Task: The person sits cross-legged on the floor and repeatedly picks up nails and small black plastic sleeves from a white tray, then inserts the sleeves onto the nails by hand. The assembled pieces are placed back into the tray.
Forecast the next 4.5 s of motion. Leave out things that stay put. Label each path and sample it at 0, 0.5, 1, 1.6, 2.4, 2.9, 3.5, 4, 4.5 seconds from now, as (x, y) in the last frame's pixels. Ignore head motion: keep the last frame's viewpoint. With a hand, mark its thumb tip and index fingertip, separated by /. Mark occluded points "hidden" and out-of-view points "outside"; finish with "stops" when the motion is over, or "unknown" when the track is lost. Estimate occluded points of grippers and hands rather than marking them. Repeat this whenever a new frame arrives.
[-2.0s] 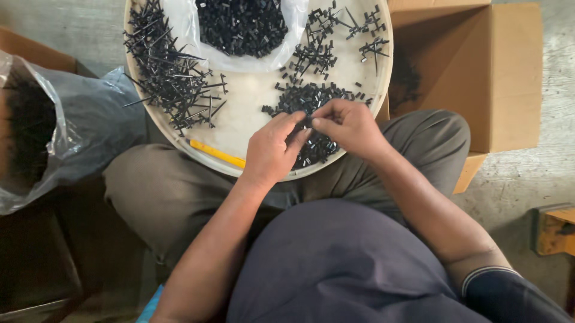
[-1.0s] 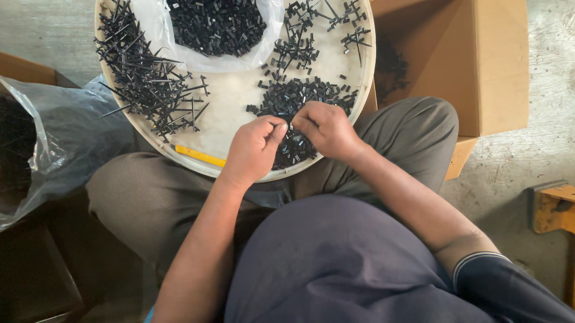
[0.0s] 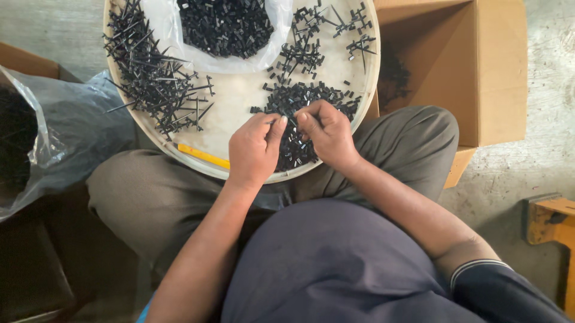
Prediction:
black plastic nail-like stem with sleeves: (280, 119) (279, 116) hidden hidden (285, 119) (253, 111) (285, 121) (284, 117) (270, 120)
left hand: (286, 119)/(281, 121) (281, 120)/(278, 119) (260, 106)/(258, 108) (255, 106)/(257, 112) (279, 115)/(272, 124) (266, 109)/(263, 133) (283, 120)/(278, 117) (281, 120)/(277, 116) (276, 119)/(276, 118)
right hand: (301, 116)/(301, 119) (309, 106)/(305, 115) (330, 89)/(291, 102) (356, 79)/(292, 90) (288, 128)/(295, 122) (308, 110)/(304, 113) (296, 122)/(290, 117) (294, 126)/(291, 116) (305, 110)/(293, 104)

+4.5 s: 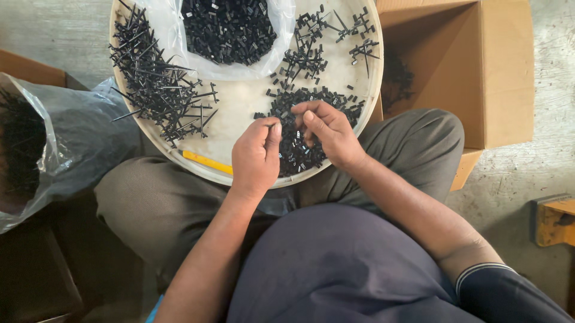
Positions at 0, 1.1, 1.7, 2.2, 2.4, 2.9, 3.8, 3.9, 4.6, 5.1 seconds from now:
black plastic nail-like stem with sleeves: (272, 127) (288, 141) (251, 141) hidden hidden hidden hidden hidden hidden hidden
black plastic nail-like stem with sleeves: hidden hidden hidden hidden (312, 71) (297, 103) (290, 121) (276, 123) (289, 122) (282, 119)
left hand: (278, 126)/(278, 125) (284, 140)/(277, 145) (243, 116)/(249, 122) (270, 122)/(272, 113) (272, 121)/(273, 116) (270, 115)/(277, 123) (274, 122)/(272, 121) (276, 123)/(273, 123) (288, 126)/(284, 125) (281, 121)/(282, 121)
right hand: (307, 116)/(295, 111) (292, 149)/(298, 145) (335, 54)/(332, 57) (310, 62)/(314, 57) (315, 68)/(322, 65) (309, 104)/(311, 99) (308, 118)/(310, 120) (313, 110)/(312, 111) (298, 120)/(306, 121) (303, 112)/(304, 120)

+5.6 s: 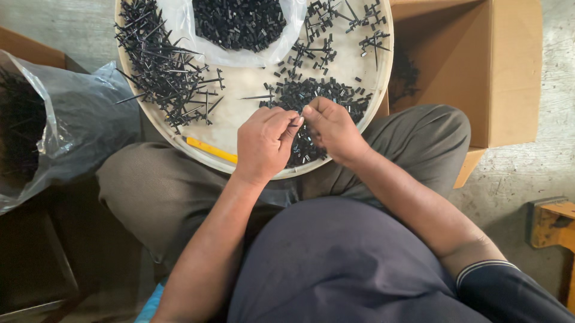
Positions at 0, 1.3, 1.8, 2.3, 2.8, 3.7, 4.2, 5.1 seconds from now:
black plastic nail-like stem with sleeves: (300, 117) (297, 119) (270, 110) (288, 119) (300, 125) (231, 107) (217, 104) hidden
black plastic nail-like stem with sleeves: (263, 97) (263, 97) (263, 97) (263, 97) (263, 97) (263, 97) (268, 93) (297, 113)
left hand: (300, 122)/(295, 121) (296, 121)/(289, 121) (274, 104)/(269, 127) (286, 110)/(277, 119) (301, 125)/(292, 126) (207, 93)/(218, 97) (233, 93)/(232, 95) (295, 117)/(291, 116)
right hand: (307, 109)/(309, 120) (301, 124)/(309, 131) (323, 107)/(318, 111) (291, 132)/(294, 125) (322, 96)/(317, 108) (315, 93)/(308, 94) (266, 79)/(282, 80) (299, 115)/(302, 117)

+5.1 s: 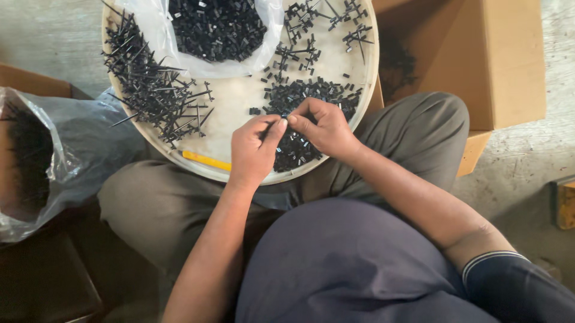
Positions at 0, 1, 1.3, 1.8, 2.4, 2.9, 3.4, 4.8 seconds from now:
black plastic nail-like stem with sleeves: (285, 118) (258, 119) (240, 123) (287, 128) (281, 122) (278, 119) (252, 128) hidden
left hand: (284, 121)/(282, 121) (269, 115)/(265, 138) (249, 108)/(258, 120) (284, 134)/(284, 134) (279, 124)/(276, 126) (275, 122)/(271, 121) (263, 125)/(263, 140) (246, 148)/(231, 136)
right hand: (291, 119)/(295, 120) (285, 140)/(300, 140) (302, 124)/(306, 127) (308, 104)/(294, 113) (287, 126)/(289, 120) (303, 106)/(301, 113) (276, 148)/(292, 147) (283, 76)/(281, 49)

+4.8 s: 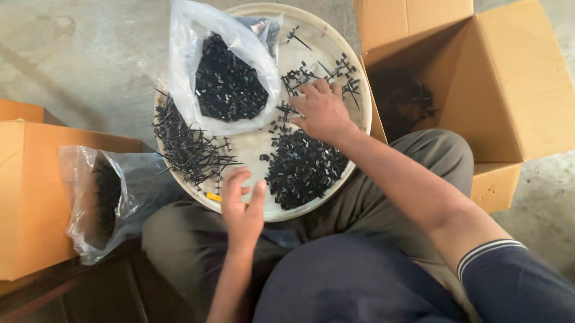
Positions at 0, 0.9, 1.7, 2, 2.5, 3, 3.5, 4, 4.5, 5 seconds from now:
black plastic nail-like stem with sleeves: hidden hidden (307, 145) (304, 167) (294, 169) (294, 168) (276, 163) (268, 165) (284, 170) (298, 174)
left hand: (261, 182)/(249, 174) (282, 174)/(274, 161) (304, 155)/(300, 152) (305, 179)/(300, 174) (292, 178)/(287, 176) (288, 172)/(283, 170) (276, 157)/(273, 174) (275, 160)/(266, 178) (303, 177)/(294, 180) (297, 174)/(288, 180)
right hand: (293, 122)/(291, 101) (317, 128)/(314, 121) (322, 143)/(317, 132) (313, 155)/(298, 156) (303, 165)/(305, 164) (300, 169)/(306, 175) (296, 179)/(307, 176) (301, 162)/(293, 161) (307, 140)/(308, 153) (293, 182)/(297, 187)

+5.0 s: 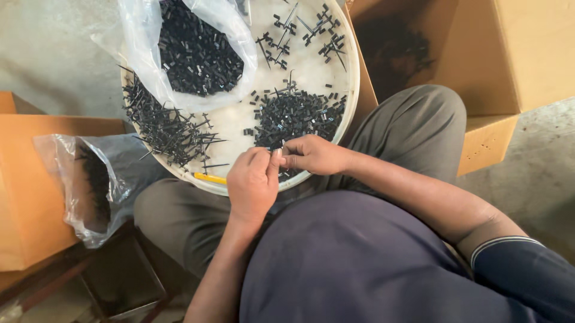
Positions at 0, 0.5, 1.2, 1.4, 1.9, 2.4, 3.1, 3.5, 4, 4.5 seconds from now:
black plastic nail-like stem with sleeves: (281, 151) (236, 164) hidden hidden hidden hidden hidden hidden hidden hidden
black plastic nail-like stem with sleeves: hidden hidden hidden (278, 119) (279, 143) (255, 137) (265, 139) (273, 144) (275, 152) (275, 148)
left hand: (278, 153)/(269, 161) (227, 151)/(229, 156) (253, 142)/(252, 133) (275, 128)/(270, 125) (280, 143)/(272, 141) (256, 131)/(253, 145) (262, 145)/(266, 146) (269, 146)/(268, 149) (278, 153)/(275, 154) (270, 151)/(267, 154)
right hand: (279, 160)/(285, 163) (307, 109)/(304, 107) (292, 86)/(289, 86) (286, 117)/(281, 117) (287, 96)/(288, 107) (276, 150)/(287, 144) (279, 131)/(273, 134) (276, 139)/(284, 140) (281, 117)/(287, 132) (276, 153)/(289, 157)

